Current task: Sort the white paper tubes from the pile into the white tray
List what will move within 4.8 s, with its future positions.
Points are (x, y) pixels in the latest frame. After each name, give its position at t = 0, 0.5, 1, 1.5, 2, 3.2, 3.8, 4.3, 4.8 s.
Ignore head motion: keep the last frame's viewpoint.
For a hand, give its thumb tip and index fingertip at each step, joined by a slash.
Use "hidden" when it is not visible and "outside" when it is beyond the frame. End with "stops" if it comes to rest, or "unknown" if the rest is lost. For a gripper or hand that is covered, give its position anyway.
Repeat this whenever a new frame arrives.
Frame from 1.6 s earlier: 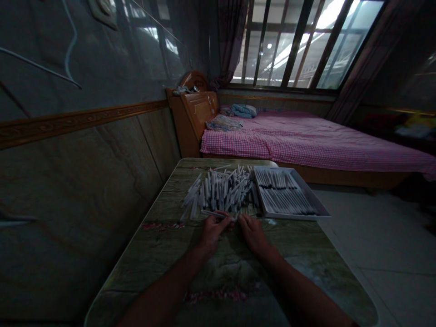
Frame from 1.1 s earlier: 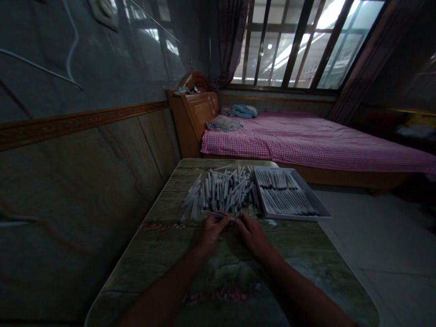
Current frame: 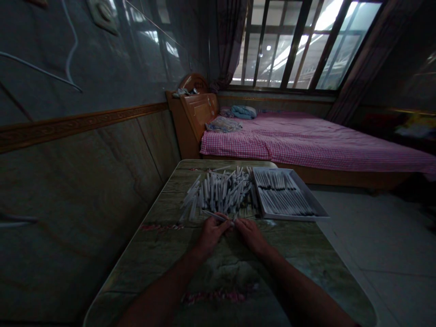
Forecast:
white pen-like tube: (219, 216) (221, 217) (245, 207) (245, 207) (243, 207) (224, 212) (221, 213) (222, 214) (226, 217)
left hand: (233, 221)/(227, 222) (234, 224)/(229, 222) (229, 220)/(227, 221) (211, 215)/(215, 207) (214, 218)/(217, 210) (210, 203)/(208, 198) (208, 202)/(206, 205) (213, 205)/(209, 207) (216, 207)/(212, 209)
right hand: (234, 220)/(236, 233) (234, 220)/(239, 232) (248, 207)/(248, 218) (248, 208)/(248, 217) (246, 209)/(247, 218) (238, 223)/(231, 219) (235, 225)/(230, 221) (236, 225)/(230, 219) (235, 222)/(237, 232)

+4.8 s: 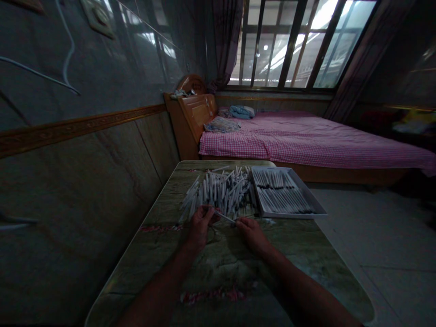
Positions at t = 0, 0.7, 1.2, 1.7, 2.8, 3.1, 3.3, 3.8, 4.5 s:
white pen-like tube: (225, 217) (275, 171) (286, 177) hidden hidden hidden hidden hidden hidden
white pen-like tube: hidden hidden hidden hidden (222, 213) (213, 210) (213, 211) (214, 211) (208, 209)
left hand: (214, 207)/(211, 209) (208, 205)/(209, 205) (212, 206)/(213, 206) (212, 207)/(212, 207) (224, 213)/(228, 217) (215, 207)/(217, 211) (216, 208)/(215, 207) (215, 207)/(213, 208) (209, 205)/(208, 208)
right hand: (234, 222)/(236, 231) (281, 184)/(280, 186) (290, 185)/(288, 187) (268, 188)/(264, 185) (229, 235)/(220, 233) (241, 219)/(233, 214) (242, 218)/(233, 211) (240, 215)/(235, 214) (244, 226)/(237, 224)

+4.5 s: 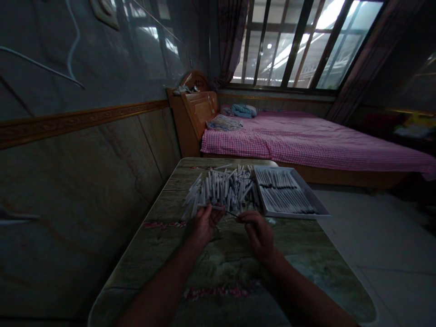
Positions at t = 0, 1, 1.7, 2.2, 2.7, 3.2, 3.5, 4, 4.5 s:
white pen-like tube: (211, 207) (226, 214) (215, 208) (216, 209) (217, 209) stops
left hand: (213, 203)/(211, 206) (227, 212)/(224, 211) (219, 208)/(216, 207) (221, 207)/(217, 208) (223, 209)/(218, 209) stops
right hand: (249, 224)/(242, 223) (234, 228)/(233, 216) (259, 215)/(255, 214) (257, 215)/(256, 218) (248, 216)/(246, 216) (240, 219)/(240, 216) stops

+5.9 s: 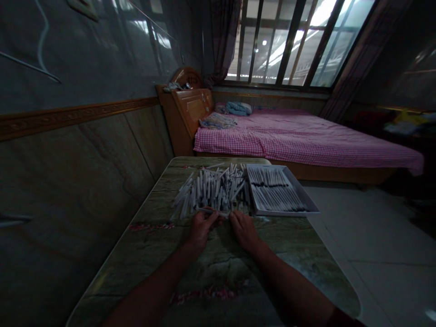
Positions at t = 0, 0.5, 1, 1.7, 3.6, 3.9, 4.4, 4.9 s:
white pen-like tube: (212, 212) (214, 212) (211, 212) (213, 212) (246, 196) (239, 201) (223, 209) (221, 210)
left hand: (219, 212)/(213, 211) (218, 211)/(213, 210) (219, 211)/(212, 211) (220, 213)/(214, 212) (225, 219)/(228, 214) (225, 216)/(227, 215) (207, 208)/(203, 207) (208, 209)/(203, 208)

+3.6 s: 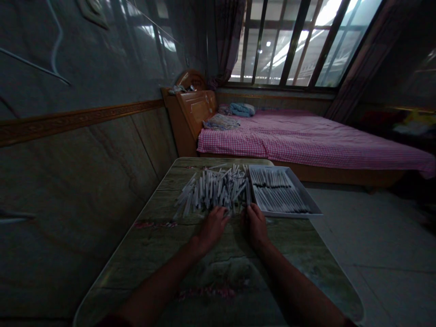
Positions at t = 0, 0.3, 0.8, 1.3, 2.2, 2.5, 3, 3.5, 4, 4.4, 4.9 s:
white pen-like tube: (248, 196) (240, 201) (224, 209) (223, 209) (221, 211) (220, 212) (219, 214) (220, 214) (220, 212) (260, 180) (261, 177)
left hand: (227, 218)/(230, 214) (227, 216)/(229, 215) (208, 207)/(205, 206) (209, 209)/(205, 207) (210, 209)/(206, 208) (210, 210)/(206, 208) (208, 209)/(207, 208) (210, 206)/(210, 205) (210, 204)/(209, 200) (213, 206)/(212, 203) (215, 208)/(214, 207)
right hand: (247, 206)/(242, 208) (242, 207)/(238, 207) (239, 210)/(236, 210) (239, 211)/(235, 211) (238, 213)/(234, 212) (236, 217)/(231, 212) (233, 220)/(229, 219) (232, 219)/(233, 228) (238, 227)/(236, 231) (262, 183)/(261, 180) (263, 179)/(264, 179)

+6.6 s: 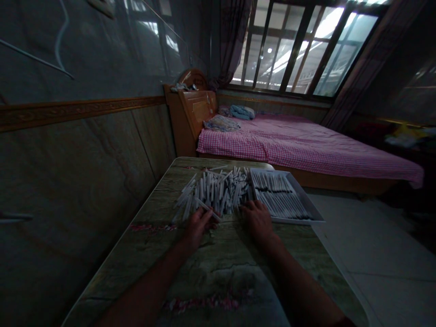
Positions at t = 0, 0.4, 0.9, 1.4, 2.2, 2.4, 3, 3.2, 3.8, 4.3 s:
white pen-like tube: (208, 209) (208, 210) (207, 209) (205, 208) (202, 208) (204, 209) (213, 214) (215, 217) (208, 211) (208, 211)
left hand: (214, 210)/(213, 211) (214, 211)/(211, 211) (213, 209)/(210, 210) (210, 208)/(208, 209) (205, 205)/(205, 207) (206, 206)/(206, 208) (217, 215)/(214, 214) (220, 220)/(217, 218) (211, 209)/(211, 210) (212, 210)/(211, 211)
right hand: (245, 214)/(241, 210) (242, 213)/(240, 212) (239, 214)/(238, 213) (240, 210)/(237, 211) (240, 226)/(229, 221) (241, 225)/(231, 217) (226, 227)/(225, 217) (224, 228)/(225, 220) (256, 214)/(256, 216) (256, 216)/(255, 220)

